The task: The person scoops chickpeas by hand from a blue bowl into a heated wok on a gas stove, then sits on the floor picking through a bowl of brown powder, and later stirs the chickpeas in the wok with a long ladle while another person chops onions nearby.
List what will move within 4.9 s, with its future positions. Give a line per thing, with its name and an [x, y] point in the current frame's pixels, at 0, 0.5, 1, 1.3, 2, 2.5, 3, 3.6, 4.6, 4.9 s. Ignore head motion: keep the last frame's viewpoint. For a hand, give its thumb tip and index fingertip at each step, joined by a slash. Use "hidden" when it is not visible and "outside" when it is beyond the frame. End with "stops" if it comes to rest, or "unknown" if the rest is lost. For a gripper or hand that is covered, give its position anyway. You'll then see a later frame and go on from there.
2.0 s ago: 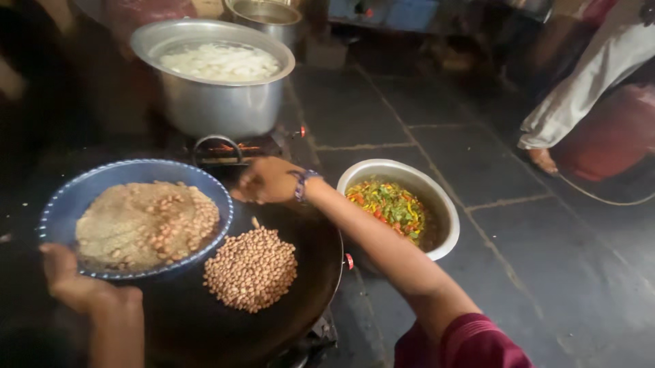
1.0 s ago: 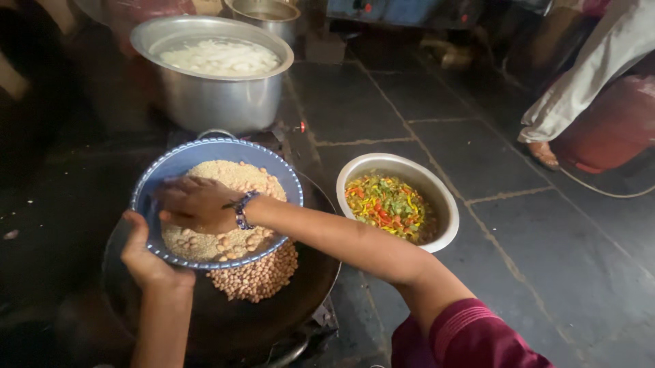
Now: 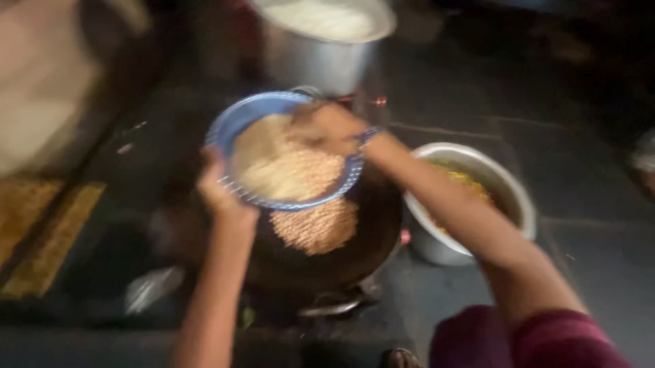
blue plastic bowl: [285, 151] [288, 146] [281, 144] [281, 144] [277, 151] [286, 150] [253, 138] [284, 132] [285, 142] [288, 144]
left hand: [205, 149]/[236, 135] [208, 147]/[235, 140] [205, 148]/[225, 141] [202, 149]/[229, 139] [206, 153]/[220, 144] [219, 149]/[226, 140] [190, 147]/[194, 139] [210, 141]/[219, 132] [213, 149]/[223, 143] [215, 150]/[229, 141]
right hand: [300, 146]/[284, 136] [295, 145]/[283, 131] [290, 176]/[281, 161] [286, 181]/[281, 172] [257, 178]/[270, 171] [272, 102]/[281, 124] [333, 143]/[327, 146] [277, 139]/[271, 124] [288, 152]/[290, 147] [274, 180]/[265, 159]

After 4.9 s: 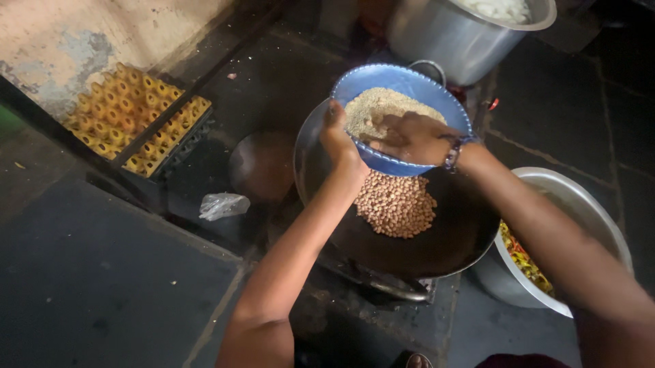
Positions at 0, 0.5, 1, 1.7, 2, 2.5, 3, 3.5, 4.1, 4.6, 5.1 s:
blue plastic bowl: [400, 119] [407, 124] [407, 124] [401, 120] [369, 101] [405, 114] [420, 120] [409, 121] [410, 121] [413, 128] [419, 124]
left hand: [332, 101]/[343, 96] [343, 102]/[348, 97] [341, 100]/[346, 95] [334, 98]/[342, 93] [303, 90]/[308, 82] [331, 92]/[344, 88] [344, 95]/[358, 90] [338, 100]/[351, 95] [334, 100]/[352, 96] [346, 104]/[360, 98] [356, 98]/[358, 93]
right hand: [375, 149]/[371, 125] [415, 79]/[405, 96] [413, 72]/[402, 101] [421, 78]/[410, 109] [455, 117]/[455, 119] [419, 111]/[410, 91] [400, 123]/[389, 105] [401, 144]/[397, 129] [412, 162]/[405, 155] [400, 138]/[412, 143] [423, 82]/[415, 102]

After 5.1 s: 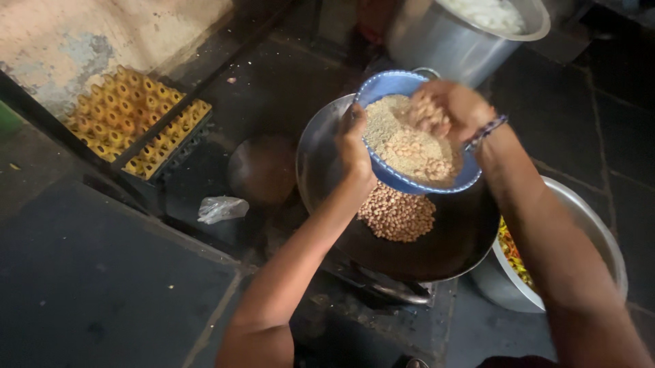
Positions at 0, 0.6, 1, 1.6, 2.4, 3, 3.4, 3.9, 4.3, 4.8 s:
blue plastic bowl: [418, 132] [422, 134] [424, 134] [370, 104] [390, 106] [401, 113] [416, 159] [436, 151] [414, 153] [434, 161]
left hand: [357, 106]/[359, 100] [361, 107]/[367, 101] [361, 106]/[366, 100] [317, 96]/[315, 86] [324, 95]/[327, 89] [324, 100]/[352, 101] [347, 127]/[370, 130] [381, 116]/[405, 128] [369, 122]/[384, 135] [379, 131]/[360, 129]
right hand: [422, 91]/[414, 110] [430, 85]/[422, 108] [425, 90]/[416, 118] [476, 88]/[458, 115] [503, 95]/[493, 88] [447, 105]/[443, 83] [486, 148]/[462, 145] [498, 155]/[483, 144] [483, 154]/[465, 150] [474, 163]/[458, 154]

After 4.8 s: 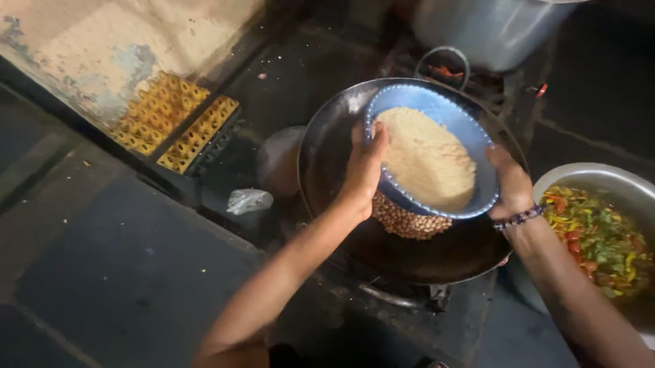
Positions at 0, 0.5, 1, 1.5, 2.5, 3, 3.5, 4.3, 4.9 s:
blue plastic bowl: [432, 151] [419, 151] [442, 145] [436, 150] [414, 98] [344, 127] [287, 227] [298, 338] [293, 346]
left hand: [361, 120]/[351, 119] [361, 127]/[379, 133] [387, 121]/[377, 120] [389, 132]/[388, 131] [312, 116]/[322, 109] [210, 199]/[236, 174] [136, 270]/[170, 233] [268, 342]/[273, 328] outside/[257, 360]
right hand: [482, 153]/[465, 142] [494, 152]/[483, 144] [496, 149]/[486, 138] [504, 152]/[501, 142] [492, 158]/[486, 123] [500, 206]/[492, 147] unknown

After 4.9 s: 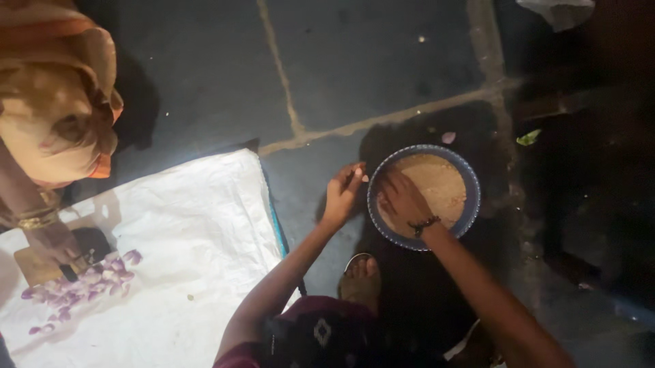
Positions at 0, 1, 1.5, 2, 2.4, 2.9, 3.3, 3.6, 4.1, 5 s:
left hand: [359, 173]/[363, 167] [377, 194]/[383, 190] [390, 196]/[395, 192] [373, 177]/[377, 174] [390, 189]/[392, 182] [389, 198]/[393, 187] [390, 204]/[393, 197] [390, 201]/[392, 195] [388, 185]/[394, 184] [402, 209]/[405, 201]
right hand: [380, 200]/[378, 178] [425, 209]/[416, 195] [440, 195]/[438, 186] [448, 194]/[444, 188] [437, 191]/[428, 187] [432, 180]/[427, 171] [446, 195]/[443, 185] [419, 195]/[420, 186] [456, 186]/[451, 191] [436, 190]/[438, 181]

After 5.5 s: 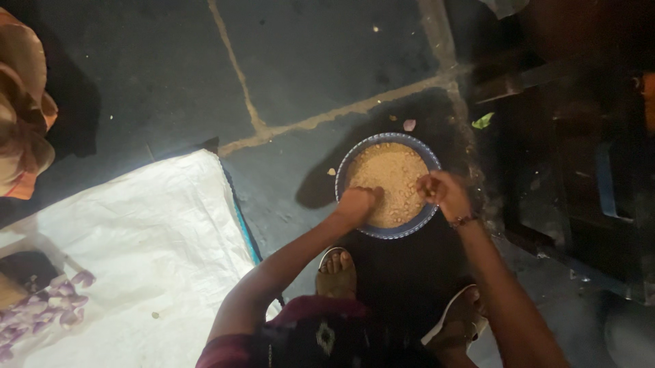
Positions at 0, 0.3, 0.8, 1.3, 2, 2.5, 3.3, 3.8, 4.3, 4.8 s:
left hand: [376, 198]/[377, 193] [368, 197]/[371, 190] [380, 199]/[378, 194] [375, 179]/[376, 193] [357, 164]/[357, 169] [443, 231]/[441, 216] [353, 170]/[360, 159] [371, 180]/[373, 154] [367, 187]/[365, 176] [366, 183]/[370, 173]
right hand: [431, 166]/[427, 178] [418, 177]/[425, 178] [418, 176]/[422, 179] [416, 181]/[412, 193] [415, 175]/[414, 169] [438, 184]/[429, 188] [581, 234]/[587, 218] [393, 171]/[374, 152] [411, 179]/[401, 170] [417, 190]/[411, 183]

